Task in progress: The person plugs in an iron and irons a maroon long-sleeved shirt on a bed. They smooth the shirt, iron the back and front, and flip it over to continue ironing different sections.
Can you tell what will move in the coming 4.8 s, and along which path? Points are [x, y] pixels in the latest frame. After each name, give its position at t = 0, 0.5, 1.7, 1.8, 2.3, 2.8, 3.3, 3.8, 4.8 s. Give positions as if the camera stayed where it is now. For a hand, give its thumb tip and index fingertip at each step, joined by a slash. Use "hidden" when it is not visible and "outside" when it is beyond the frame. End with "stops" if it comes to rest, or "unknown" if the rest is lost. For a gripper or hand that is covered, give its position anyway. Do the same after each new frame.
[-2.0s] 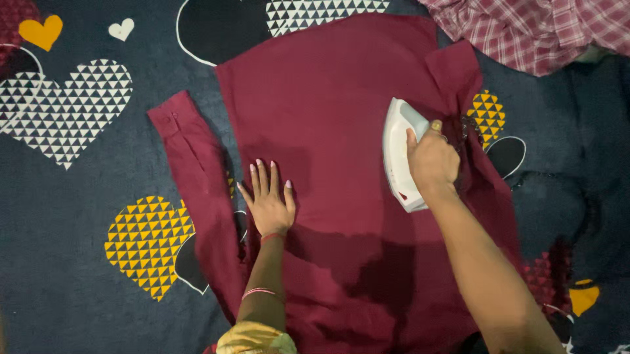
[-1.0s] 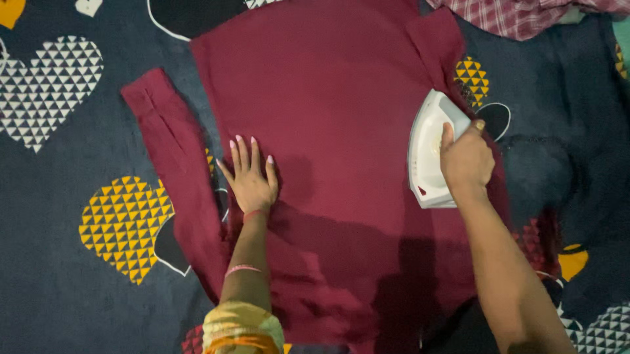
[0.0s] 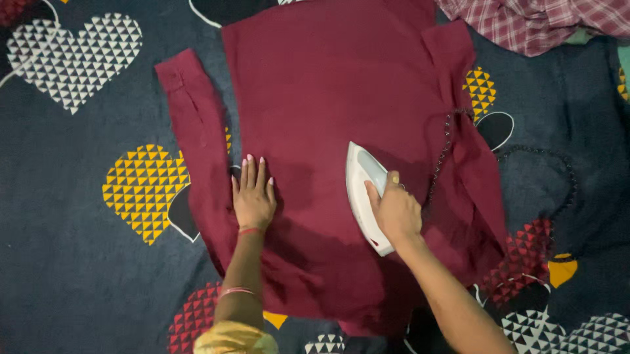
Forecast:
white electric iron: [370, 199] [336, 192] [285, 197] [284, 197] [312, 209] [343, 202] [380, 185] [384, 186] [405, 205]
left hand: [271, 179]/[261, 157] [259, 183]/[251, 162] [248, 197]/[244, 172] [247, 198]/[244, 173] [253, 192]/[244, 173] [254, 192]/[241, 174] [255, 199]/[244, 182] [274, 186]/[267, 164] [320, 185]/[301, 157]
right hand: [370, 179]/[396, 173] [325, 176]/[349, 163] [275, 183]/[297, 173] [274, 186]/[296, 174] [309, 196]/[333, 190] [347, 191]/[373, 170] [389, 171]/[413, 158] [392, 170]/[416, 157] [419, 188]/[445, 177]

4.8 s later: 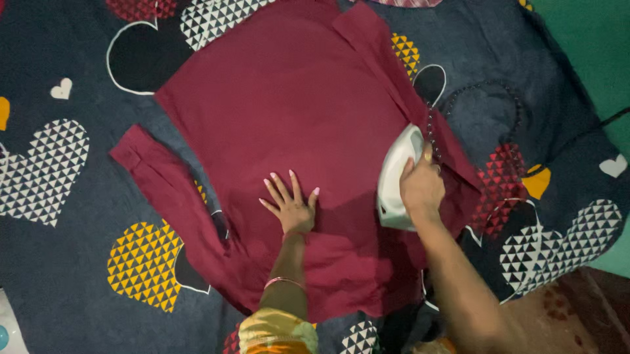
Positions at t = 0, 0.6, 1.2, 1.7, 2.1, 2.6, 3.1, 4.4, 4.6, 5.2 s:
white electric iron: [403, 179] [419, 160] [605, 65] [567, 84] [593, 83] [594, 84] [596, 79] outside stops
left hand: [318, 190]/[290, 171] [335, 194]/[309, 174] [439, 154]/[411, 131] [461, 144]/[438, 120] [460, 150]/[437, 127] [459, 155]/[432, 133] [475, 148]/[451, 123] [435, 167]/[412, 142] [413, 183]/[391, 160] [396, 284]/[374, 257]
right hand: [409, 159]/[431, 139] [422, 149]/[428, 139] [591, 108]/[620, 74] [562, 116]/[585, 90] [590, 102]/[596, 94] [594, 89]/[624, 77] [592, 97]/[620, 78] [515, 161]/[527, 136] [478, 178]/[474, 156] [499, 235]/[457, 212]

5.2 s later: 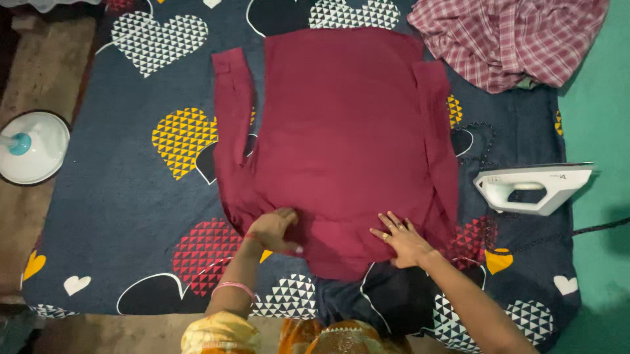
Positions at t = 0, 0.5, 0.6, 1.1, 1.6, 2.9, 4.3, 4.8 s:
maroon long-sleeved shirt: [343, 148] [337, 153] [336, 151] [322, 174] outside [327, 100] [327, 119] [327, 119]
left hand: [295, 250]/[293, 223] [269, 233]/[272, 221] [266, 227]/[269, 213] [190, 186]/[184, 167] outside outside [261, 27]/[256, 5] [257, 59]/[246, 33]
right hand: [392, 264]/[373, 230] [421, 236]/[417, 219] [425, 229]/[421, 212] [505, 195]/[511, 186] outside [403, 3]/outside [373, 31]/[376, 23] [367, 46]/[377, 28]

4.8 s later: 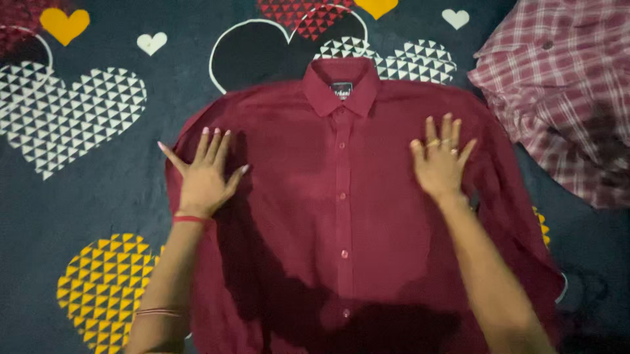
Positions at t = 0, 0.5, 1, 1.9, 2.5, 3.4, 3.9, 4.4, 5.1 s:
white electric iron: outside outside outside outside outside [595, 353] [586, 350] outside [379, 246]
maroon long-sleeved shirt: [346, 226] [346, 226] [347, 260] [348, 274] stops
left hand: [248, 171]/[230, 133] [264, 287]/[238, 257] [108, 317]/[96, 317] outside outside outside outside outside/[440, 331] [342, 262]/[340, 232]
right hand: [413, 146]/[428, 118] [408, 251]/[423, 226] [442, 330]/[462, 309] outside outside outside outside outside [378, 238]/[401, 223]

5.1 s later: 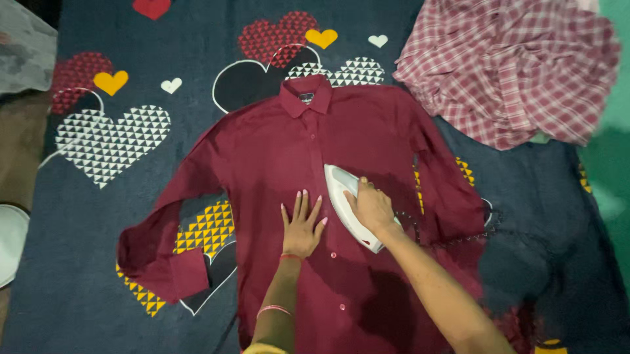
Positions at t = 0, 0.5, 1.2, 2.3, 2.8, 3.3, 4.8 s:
white electric iron: [354, 207] [341, 156] [347, 139] [370, 137] [374, 141] [369, 151] [388, 210]
left hand: [325, 220]/[319, 197] [325, 207]/[317, 185] [321, 207]/[314, 187] stops
right hand: [347, 192]/[363, 180] [339, 142]/[357, 131] [346, 123]/[364, 112] [373, 120]/[393, 113] [377, 128]/[398, 120] [367, 137]/[391, 128] [392, 201]/[414, 197]

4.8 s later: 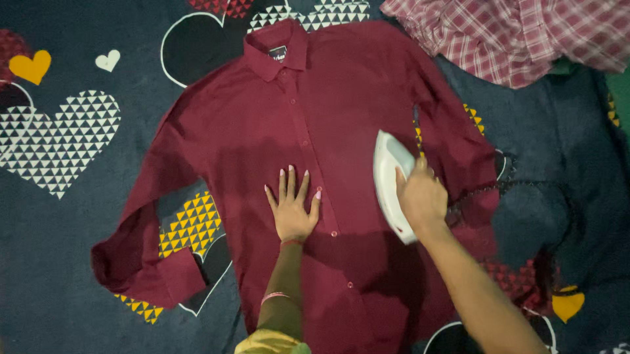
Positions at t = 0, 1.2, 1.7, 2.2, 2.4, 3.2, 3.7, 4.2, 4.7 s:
white electric iron: [399, 187] [413, 228] [395, 261] [411, 281] [411, 256] [448, 249] [462, 316] [350, 227] [271, 141]
left hand: [318, 194]/[306, 173] [345, 236]/[316, 212] [344, 237]/[317, 213] [343, 238]/[317, 213] [342, 238]/[317, 214] [339, 240]/[313, 216] [336, 279]/[319, 251] [284, 246]/[262, 226] [232, 171]/[210, 152]
right hand: [398, 169]/[423, 161] [405, 219]/[428, 209] [384, 257]/[403, 246] [402, 269]/[421, 256] [406, 246]/[427, 237] [453, 236]/[479, 236] [459, 290]/[480, 268] [338, 201]/[361, 184] [256, 118]/[278, 110]

